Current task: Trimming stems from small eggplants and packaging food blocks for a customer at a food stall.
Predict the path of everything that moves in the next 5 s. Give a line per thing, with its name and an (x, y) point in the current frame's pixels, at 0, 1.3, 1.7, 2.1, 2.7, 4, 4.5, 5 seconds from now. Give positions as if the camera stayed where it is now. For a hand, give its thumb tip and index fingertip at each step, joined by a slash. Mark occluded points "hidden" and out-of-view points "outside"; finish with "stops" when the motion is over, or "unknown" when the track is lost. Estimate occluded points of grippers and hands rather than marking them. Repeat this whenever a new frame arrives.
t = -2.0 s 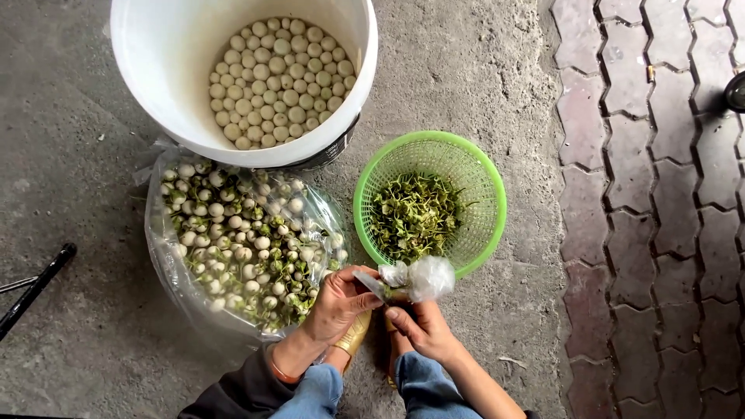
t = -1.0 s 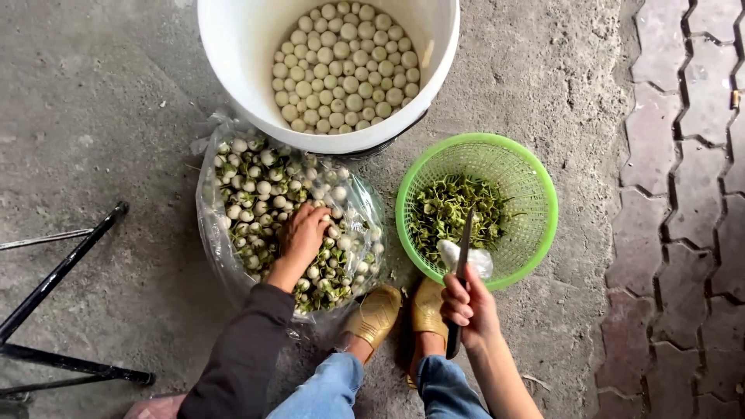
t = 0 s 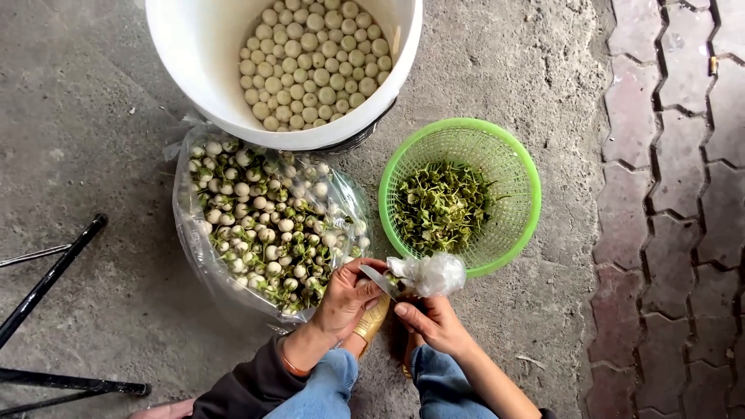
black-handled knife: (397, 297) (422, 299) (446, 277) (428, 274) (391, 301) (407, 313) (444, 279) (431, 281)
small white eggplant: (385, 280) (399, 299) hidden hidden hidden hidden hidden hidden
small white eggplant: hidden hidden hidden (294, 223) (375, 273) (386, 284) (389, 284) hidden
left hand: (383, 290)/(384, 268) (401, 303)/(406, 297) (299, 223)/(293, 220) (305, 228)/(283, 217) (367, 283)/(375, 266) (388, 303)/(385, 270) (394, 299)/(395, 271) (293, 242)/(289, 232)
right hand: (399, 309)/(401, 311) (427, 300)/(414, 302) (455, 260)/(445, 259) (431, 263)/(416, 245) (382, 309)/(391, 336) (407, 318)/(405, 331) (454, 251)/(453, 291) (435, 268)/(419, 260)

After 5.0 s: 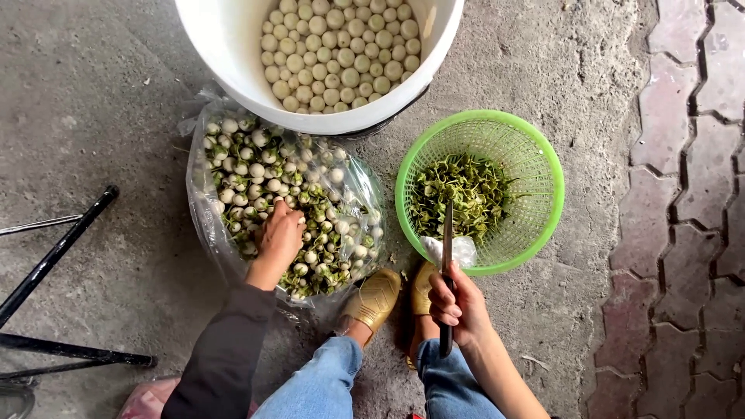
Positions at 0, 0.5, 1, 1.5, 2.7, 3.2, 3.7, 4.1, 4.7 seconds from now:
black-handled knife: (446, 277) (400, 296) (401, 302) (460, 276) (405, 297) (400, 304) (427, 300) (446, 284) (444, 279)
small white eggplant: hidden (363, 253) (389, 286) (361, 255) hidden hidden hidden hidden hidden
small white eggplant: hidden hidden hidden hidden (365, 254) (392, 281) (402, 285) (387, 256) hidden
left hand: (304, 227)/(301, 216) (357, 262)/(361, 248) (387, 297)/(388, 281) (353, 249)/(361, 242) (352, 272)/(366, 241) (382, 300)/(399, 272) (399, 293)/(414, 284) (377, 265)/(394, 254) (319, 222)/(334, 219)
right hand: (451, 264)/(435, 255) (399, 306)/(407, 329) (402, 315)/(405, 317) (473, 245)/(464, 288) (401, 309)/(407, 326) (404, 320)/(401, 307) (431, 307)/(415, 291) (453, 276)/(435, 260) (448, 269)/(430, 242)

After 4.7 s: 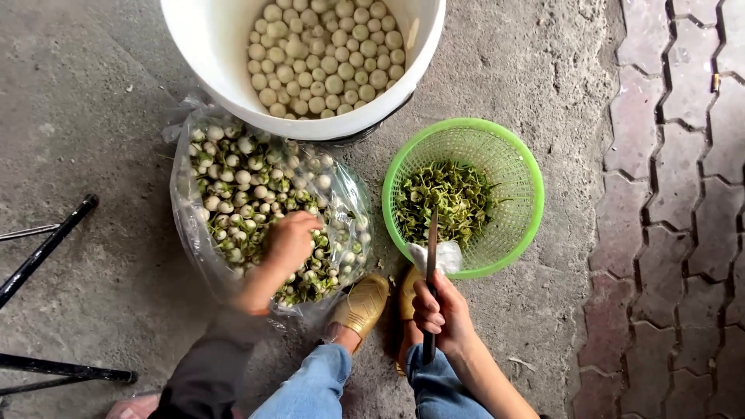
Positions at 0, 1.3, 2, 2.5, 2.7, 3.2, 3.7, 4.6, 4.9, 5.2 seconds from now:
black-handled knife: (431, 284) (428, 287) (404, 305) (424, 298) (407, 308) (443, 280) (429, 285) (402, 301) (404, 306) (449, 280)
small white eggplant: hidden (320, 223) (394, 280) (404, 285) (396, 278) hidden hidden (370, 293) hidden hidden
small white eggplant: hidden hidden hidden hidden hidden hidden (303, 221) (393, 290) (389, 281) hidden
left hand: (306, 230)/(320, 227) (329, 235)/(321, 215) (391, 298)/(395, 267) (399, 295)/(408, 272) (391, 295)/(393, 269) (338, 251)/(337, 243) (304, 225)/(295, 209) (392, 299)/(397, 288) (381, 284)/(390, 272) (312, 224)/(313, 223)
right hand: (434, 273)/(416, 248) (426, 273)/(427, 305) (404, 315)/(407, 332) (431, 293)/(412, 283) (406, 313)/(414, 334) (451, 267)/(439, 262) (430, 275)/(411, 251) (404, 310)/(400, 293) (403, 312)/(407, 323) (459, 267)/(450, 274)

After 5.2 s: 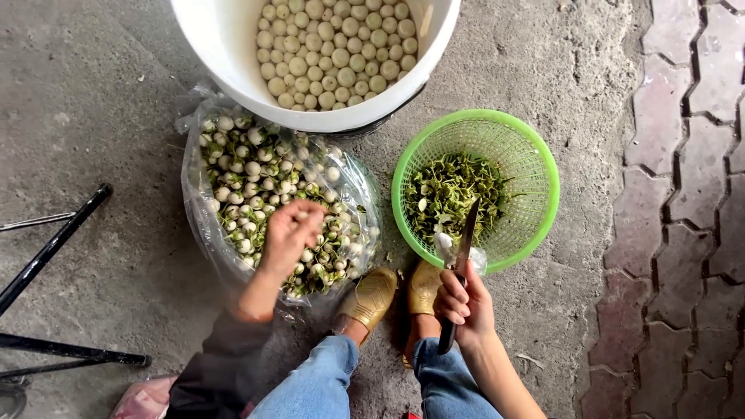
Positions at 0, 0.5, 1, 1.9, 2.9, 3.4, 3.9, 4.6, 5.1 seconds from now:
black-handled knife: (459, 275) (449, 271) (423, 294) (421, 298) (426, 296) (430, 288) (425, 287) (407, 299) (429, 295)
small white eggplant: hidden (314, 213) (397, 252) (411, 269) (405, 278) hidden hidden hidden hidden
small white eggplant: hidden hidden hidden hidden hidden hidden (293, 192) (401, 276) (410, 286)
left hand: (320, 216)/(322, 214) (314, 217)/(310, 211) (391, 261)/(390, 245) (401, 277)/(408, 265) (394, 281)/(407, 269) (320, 203)/(316, 196) (289, 196)/(291, 185) (390, 287)/(400, 266) (400, 289)/(412, 273)
right hand: (469, 262)/(460, 269) (455, 264)/(458, 278) (423, 296)/(427, 250) (420, 302)/(419, 318) (428, 299)/(430, 324) (431, 285)/(430, 295) (425, 284)/(426, 297) (407, 308)/(411, 320) (433, 294)/(422, 290)

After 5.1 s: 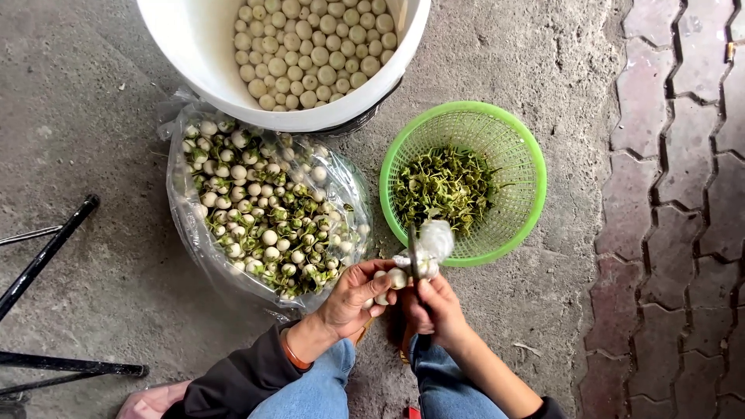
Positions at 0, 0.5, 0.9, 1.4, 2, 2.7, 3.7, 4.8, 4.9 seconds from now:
black-handled knife: (417, 286) (413, 284) (421, 278) (428, 270) (425, 271) (431, 272) (404, 290) (415, 287) (419, 275)
small white eggplant: (397, 278) (391, 268) (380, 245) hidden hidden hidden hidden hidden hidden
small white eggplant: hidden hidden hidden hidden hidden (281, 214) (393, 268) (387, 267) (386, 265)
left hand: (388, 282)/(399, 266) (379, 269)/(396, 262) (358, 236)/(381, 232) (259, 185)/(258, 179) (262, 214)/(262, 200) (287, 226)/(286, 204) (392, 285)/(393, 262) (380, 277)/(385, 257) (380, 274)/(389, 256)
right hand: (421, 285)/(410, 283) (417, 284)/(404, 291) (423, 277)/(428, 292) (429, 262)/(418, 253) (424, 254)/(417, 259) (430, 258)/(416, 238) (407, 300)/(406, 276) (411, 284)/(409, 293) (424, 276)/(418, 276)

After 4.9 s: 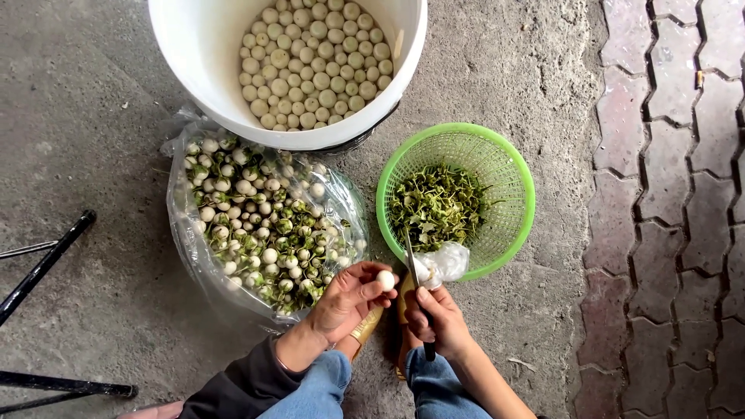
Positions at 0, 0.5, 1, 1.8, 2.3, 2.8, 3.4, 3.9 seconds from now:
black-handled knife: (417, 291) (422, 291) (409, 302) (392, 306) (421, 296) (434, 295) (425, 285) (421, 286)
small white eggplant: (385, 280) hidden hidden (354, 298) (362, 297) (356, 295) hidden hidden
small white eggplant: hidden hidden (327, 238) (384, 294) (390, 289) (386, 288) hidden hidden
left hand: (380, 289)/(387, 271) (302, 229)/(288, 219) (331, 251)/(327, 230) (386, 313)/(387, 288) (390, 303)/(394, 280) (394, 307)/(393, 278) (297, 203)/(292, 199) (301, 228)/(305, 206)
right hand: (421, 291)/(416, 291) (419, 282)/(417, 289) (402, 296)/(407, 308) (397, 319)/(394, 291) (427, 296)/(406, 281) (433, 268)/(425, 284) (423, 275)/(421, 307) (417, 277)/(409, 250)

